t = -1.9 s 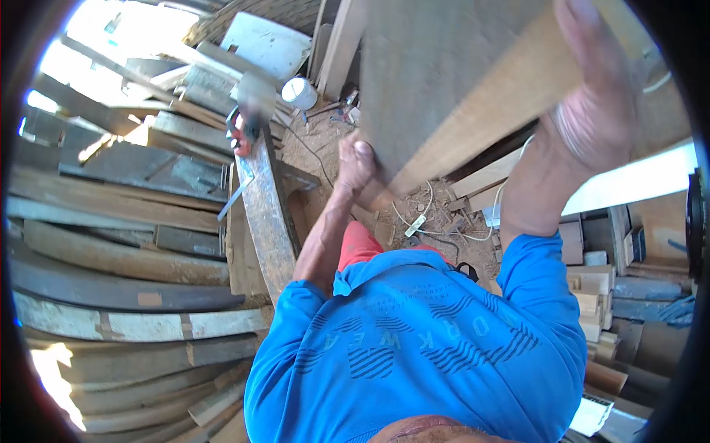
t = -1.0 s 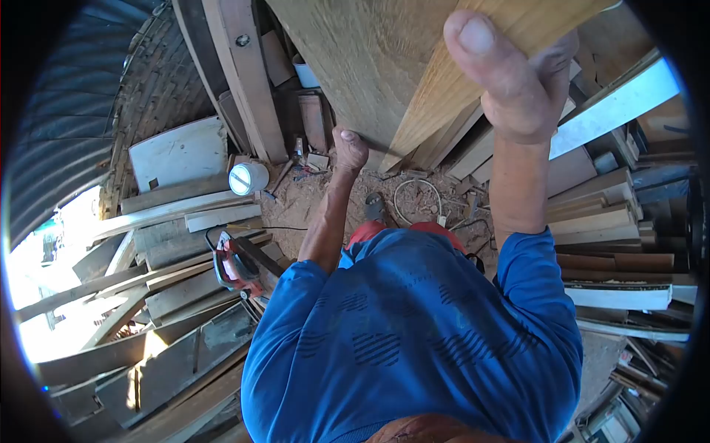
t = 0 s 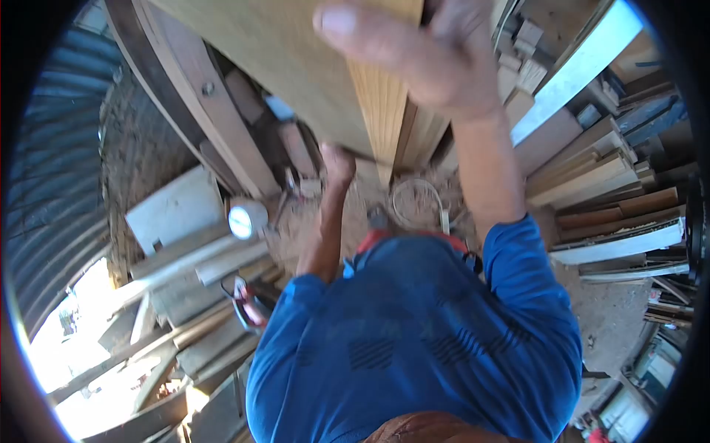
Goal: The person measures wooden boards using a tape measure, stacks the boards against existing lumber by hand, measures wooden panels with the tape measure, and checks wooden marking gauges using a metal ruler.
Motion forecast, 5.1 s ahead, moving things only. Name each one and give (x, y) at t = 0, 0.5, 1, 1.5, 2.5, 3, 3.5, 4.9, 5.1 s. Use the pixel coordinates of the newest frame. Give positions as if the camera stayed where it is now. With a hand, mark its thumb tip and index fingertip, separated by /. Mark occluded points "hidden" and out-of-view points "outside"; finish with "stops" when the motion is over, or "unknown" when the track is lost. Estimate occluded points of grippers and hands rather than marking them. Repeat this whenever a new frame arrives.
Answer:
long light wooden board: (344, 72) outside outside outside outside outside (334, 114) (307, 47) (338, 8)
left hand: (343, 145)/(344, 137) (380, 80)/(337, 54) (388, 46)/(351, 22) outside outside outside (357, 74)/(343, 48) (341, 40)/(329, 34) (360, 19)/(354, 23)
right hand: (337, 41)/(332, 8) outside outside (424, 99)/(432, 97) (475, 202)/(476, 205) (445, 139)/(453, 129) (382, 159)/(386, 136) (387, 126)/(393, 113) (387, 118)/(406, 97)

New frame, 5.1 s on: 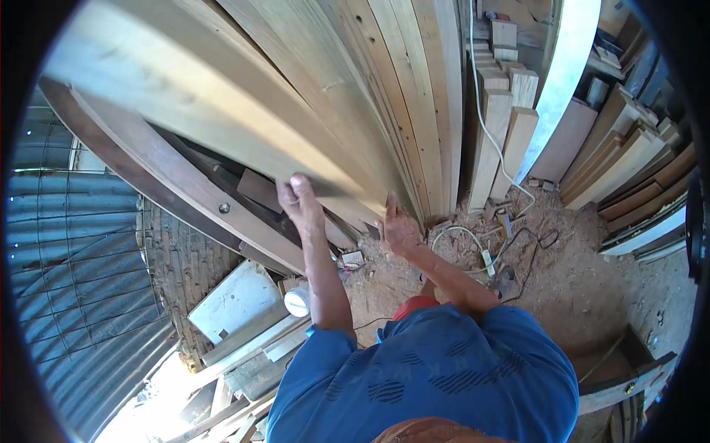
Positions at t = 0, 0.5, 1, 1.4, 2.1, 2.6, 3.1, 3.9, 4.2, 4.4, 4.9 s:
long light wooden board: (283, 144) (317, 102) (339, 114) (339, 114) (310, 61) (297, 44) (319, 84) (341, 114) (358, 157) (347, 198) (309, 249)
left hand: (295, 176)/(299, 168) (357, 136)/(319, 134) (382, 135)/(319, 142) (381, 134)/(325, 140) (345, 57)/(260, 68) (343, 59)/(258, 62) (330, 55)/(263, 73) (360, 101)/(287, 93) (362, 143)/(286, 124) (343, 186)/(284, 168) (279, 241)/(288, 223)
right hand: (380, 224)/(393, 195) (385, 168)/(394, 151) (386, 156)/(393, 150) (384, 155)/(384, 155) (451, 203)/(457, 199) (522, 277)/(523, 275) (499, 264)/(499, 266) (461, 269)/(464, 271) (411, 248)/(422, 236) (409, 255)/(418, 240) (382, 253)/(378, 234)

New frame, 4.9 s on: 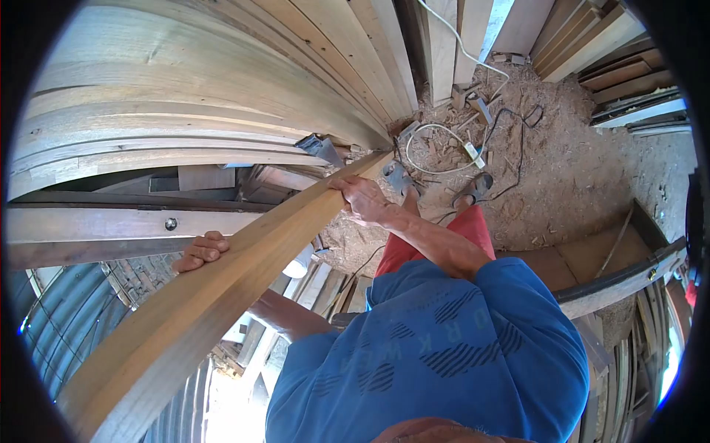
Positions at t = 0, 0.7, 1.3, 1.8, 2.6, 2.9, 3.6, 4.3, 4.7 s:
long light wooden board: (250, 260) (234, 250) (212, 211) (165, 136) (189, 71) (186, 70) (159, 65) (127, 60) (43, 114)
left hand: (202, 291)/(199, 261) (204, 293)/(194, 237) (162, 256)/(147, 217) (152, 186)/(169, 155) (221, 97)/(219, 100) (225, 95)/(202, 95) (162, 22)/(74, 119) (114, 59)/(82, 105) (103, 92)/(82, 115)
right hand: (347, 205)/(331, 185) (345, 181)/(338, 173) (341, 167)/(335, 154) (316, 149)/(325, 96) (296, 101)/(305, 88) (302, 103)/(307, 84) (527, 219)/(527, 220) (490, 209)/(489, 205) (464, 195)/(465, 186)

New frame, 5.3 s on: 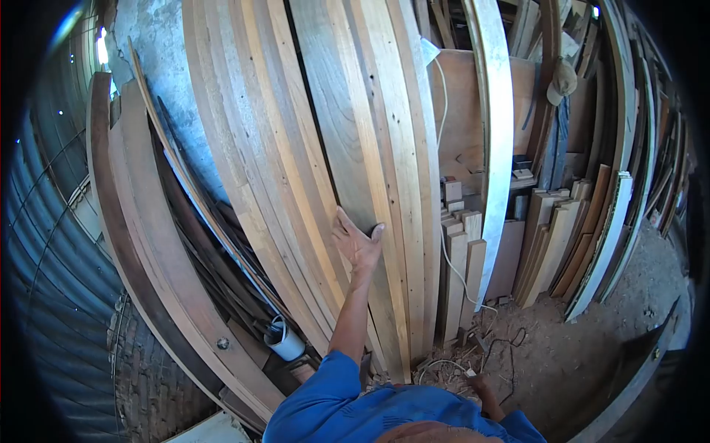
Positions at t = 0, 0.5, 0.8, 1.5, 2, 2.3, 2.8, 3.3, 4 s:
long light wooden board: (361, 183) (394, 278) stops
left hand: (379, 226)/(342, 211) (413, 269)/(386, 251) (416, 327)/(402, 306) (445, 393)/(441, 391) (438, 391)/(435, 390) (428, 393)/(427, 391) (364, 403)/(359, 406) (376, 434)/(374, 432) (389, 395)/(382, 399)
right hand: (466, 383)/(467, 384) (488, 430)/(490, 430) outside outside outside outside outside (455, 426)/(454, 430) (468, 422)/(467, 424)

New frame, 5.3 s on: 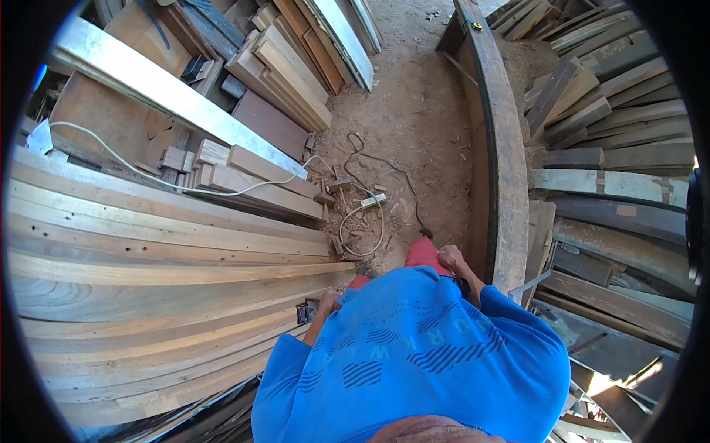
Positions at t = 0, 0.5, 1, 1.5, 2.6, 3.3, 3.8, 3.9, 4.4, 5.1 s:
yellow and black tape measure: (477, 27) (477, 27) (477, 27) (477, 27) hidden hidden outside outside outside outside
left hand: (340, 296)/(338, 300) (354, 240)/(357, 245) (426, 145)/(423, 151) (401, 120)/(399, 124) (399, 33)/(399, 37) outside outside outside outside outside
right hand: (437, 254)/(439, 256) (452, 230)/(453, 231) (486, 154)/(486, 156) (478, 96)/(477, 100) (470, 22)/(478, 22) outside outside outside outside outside

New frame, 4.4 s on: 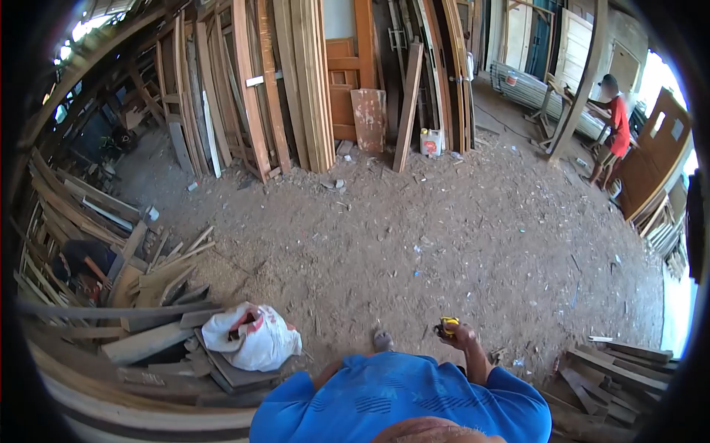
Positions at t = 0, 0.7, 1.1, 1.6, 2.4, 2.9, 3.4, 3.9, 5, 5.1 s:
yellow and black tape measure: (448, 327) (437, 218) (381, 157) (361, 120) (354, 83) (354, 71) stops
left hand: (348, 358)/(348, 361) (392, 210)/(392, 215) (375, 156)/(376, 159) (344, 106)/(344, 108) (348, 66)/(348, 64) (351, 57)/(352, 56) stops
right hand: (446, 324)/(443, 323) (433, 219)/(431, 209) (379, 155)/(379, 151) (358, 121)/(358, 120) (351, 81)/(355, 81) (351, 70)/(355, 69) (352, 69)/(357, 67) (353, 73)/(358, 73) stops

